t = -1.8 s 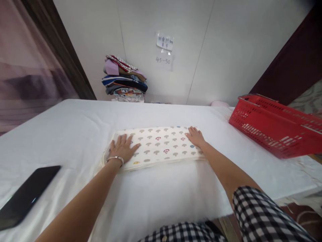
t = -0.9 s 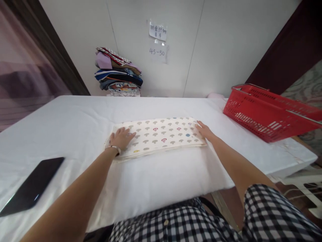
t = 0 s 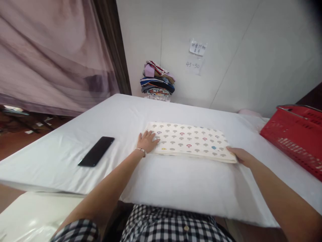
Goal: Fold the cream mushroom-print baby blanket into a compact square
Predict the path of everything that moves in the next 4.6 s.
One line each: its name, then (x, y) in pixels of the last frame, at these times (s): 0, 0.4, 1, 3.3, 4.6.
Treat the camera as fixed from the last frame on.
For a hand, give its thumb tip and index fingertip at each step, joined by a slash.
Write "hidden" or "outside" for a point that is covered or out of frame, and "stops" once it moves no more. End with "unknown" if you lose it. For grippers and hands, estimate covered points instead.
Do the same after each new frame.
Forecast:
cream mushroom-print baby blanket: (189, 141) (189, 141) (188, 143) (191, 142) (164, 138)
left hand: (159, 140)/(155, 134) (165, 142)/(161, 136) (169, 131)/(163, 125) (147, 139)/(144, 136) (143, 137)/(142, 135)
right hand: (225, 148)/(225, 151) (225, 148)/(225, 151) (201, 137)/(202, 132) unknown

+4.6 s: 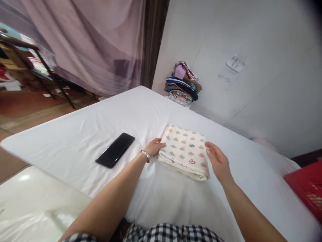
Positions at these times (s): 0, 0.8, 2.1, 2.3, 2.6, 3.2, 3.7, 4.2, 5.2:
cream mushroom-print baby blanket: (184, 151) (183, 150) (182, 153) (182, 154) (181, 154) (206, 129) (188, 162) (187, 161) (194, 166)
left hand: (165, 145)/(162, 140) (165, 144)/(162, 138) (164, 146)/(162, 140) (164, 146)/(162, 140) (164, 149)/(167, 140) (180, 119)/(182, 113) (162, 152)/(165, 147) (171, 175)/(165, 165) (173, 174)/(170, 168)
right hand: (205, 154)/(204, 146) (204, 177)/(214, 163) (202, 142)/(207, 139) (202, 142)/(201, 142) (202, 141)/(199, 140) (235, 154)/(237, 141) (220, 188)/(211, 181) (209, 186)/(205, 170) (202, 152)/(204, 141)

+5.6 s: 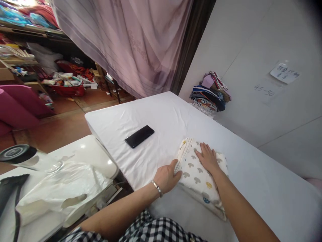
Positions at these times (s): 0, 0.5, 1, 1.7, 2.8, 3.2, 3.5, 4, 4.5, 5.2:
left hand: (180, 172)/(177, 162) (183, 166)/(180, 162) (181, 166)/(177, 169) (182, 168)/(181, 166) (181, 169)/(178, 169) (181, 168)/(177, 167) (181, 167)/(178, 167) (187, 157)/(183, 157) (187, 158)/(186, 158) (184, 154)/(184, 152)
right hand: (196, 151)/(199, 144) (193, 145)/(188, 138) (193, 139)/(192, 138) (192, 137)/(191, 136) (196, 138)/(195, 136) (188, 139)/(186, 135) (190, 138)/(188, 134) (191, 138)/(188, 134) (185, 149)/(189, 155) (186, 150)/(187, 152)

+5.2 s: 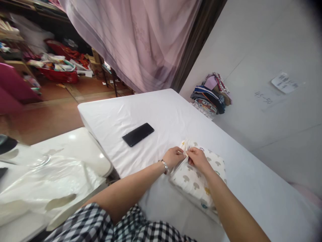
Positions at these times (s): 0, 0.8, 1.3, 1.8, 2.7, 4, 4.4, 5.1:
cream mushroom-print baby blanket: (199, 176) (198, 176) (198, 176) (200, 177) (199, 177) (199, 174) (199, 174) (204, 167)
left hand: (184, 157)/(184, 154) (181, 155)/(181, 154) (180, 155)/(181, 154) (182, 169)/(179, 162) (171, 174)/(172, 173) (172, 171)/(177, 157) (181, 160)/(176, 150) (192, 158)/(186, 152)
right hand: (187, 152)/(188, 155) (183, 152)/(186, 156) (184, 149)/(185, 152) (186, 152)/(185, 152) (194, 145)/(192, 141) (205, 161)/(205, 152) (226, 182)/(227, 177) (228, 171)/(230, 166)

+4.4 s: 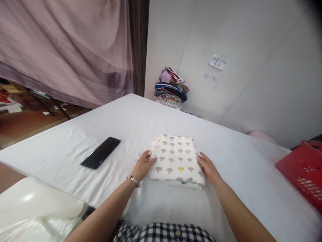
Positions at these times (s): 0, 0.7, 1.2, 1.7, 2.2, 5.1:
cream mushroom-print baby blanket: (176, 161) (177, 153) (178, 155) (178, 154) (179, 155) (181, 155)
left hand: (155, 158)/(150, 151) (163, 151)/(158, 148) (163, 153)/(157, 147) (161, 154)/(155, 146) (161, 154)/(154, 147) (167, 132)/(159, 131)
right hand: (197, 156)/(199, 151) (196, 147)/(199, 142) (200, 176)/(205, 161) (204, 173)/(207, 158) (206, 174)/(204, 169) (194, 135)/(196, 125)

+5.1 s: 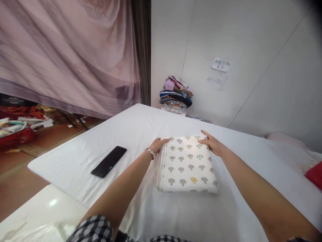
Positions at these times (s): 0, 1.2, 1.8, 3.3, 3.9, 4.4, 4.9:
cream mushroom-print baby blanket: (187, 163) (184, 174) (184, 175) (185, 175) (187, 177) (187, 178) (189, 182)
left hand: (170, 139)/(163, 138) (162, 206)/(174, 194) (178, 196)/(177, 174) (166, 171)/(155, 158) (166, 166)/(162, 163) (168, 168)/(162, 163) (167, 168)/(169, 168)
right hand: (198, 141)/(201, 131) (217, 203)/(206, 192) (193, 184)/(191, 169) (206, 168)/(209, 159) (204, 166)/(198, 167) (205, 171)/(201, 165) (210, 176)/(204, 168)

